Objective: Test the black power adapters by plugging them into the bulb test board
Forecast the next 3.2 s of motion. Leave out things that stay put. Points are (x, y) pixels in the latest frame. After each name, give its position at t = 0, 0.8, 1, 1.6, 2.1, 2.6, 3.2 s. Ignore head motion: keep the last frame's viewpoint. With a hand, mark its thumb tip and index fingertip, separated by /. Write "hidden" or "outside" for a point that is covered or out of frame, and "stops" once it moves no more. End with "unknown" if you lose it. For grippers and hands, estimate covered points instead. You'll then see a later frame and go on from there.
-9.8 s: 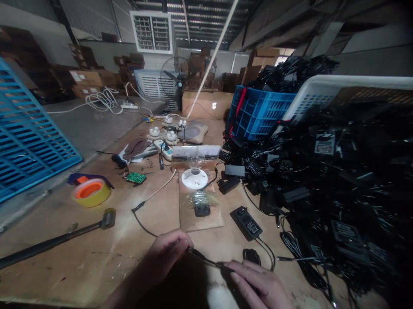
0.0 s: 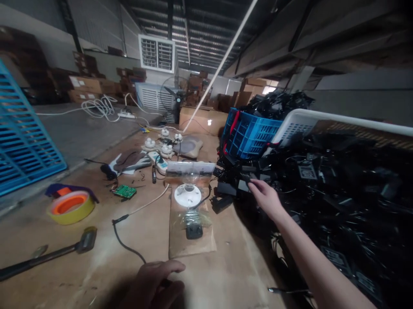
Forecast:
black power adapter: hidden (268, 258) (269, 262) (269, 259) (253, 250) (244, 242) (237, 237)

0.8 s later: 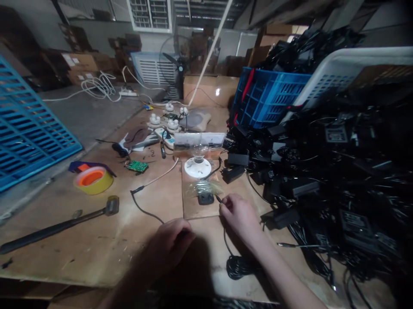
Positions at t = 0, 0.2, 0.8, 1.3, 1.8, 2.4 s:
black power adapter: (281, 220) (283, 223) (283, 220) (265, 214) (256, 208) (249, 203)
left hand: (191, 232)/(190, 238) (190, 230)/(189, 234) (190, 245)/(194, 244) (195, 247)/(195, 250) (192, 246)/(194, 251) (193, 247)/(191, 251)
right hand: (224, 206)/(223, 208) (220, 220)/(215, 216) (206, 255)/(194, 249) (251, 216)/(268, 199) (250, 221)/(255, 195) (238, 210)/(243, 186)

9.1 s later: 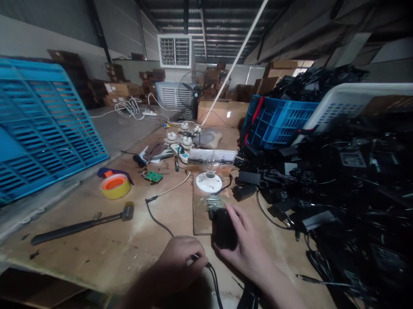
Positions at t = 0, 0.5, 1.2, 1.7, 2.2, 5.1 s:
right hand: (224, 240)/(225, 202) (222, 240)/(224, 208) (219, 224)/(227, 209) (219, 224)/(226, 211) (219, 223)/(227, 210) (289, 249)/(274, 238)

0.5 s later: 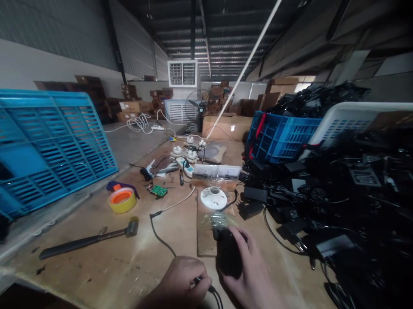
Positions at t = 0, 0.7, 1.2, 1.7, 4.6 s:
black power adapter: (229, 251) (232, 244) (232, 244) (234, 244) hidden
right hand: (227, 263)/(229, 227) (224, 244)/(232, 228) (224, 245)/(231, 230) (224, 243)/(233, 229) (302, 279)/(284, 264)

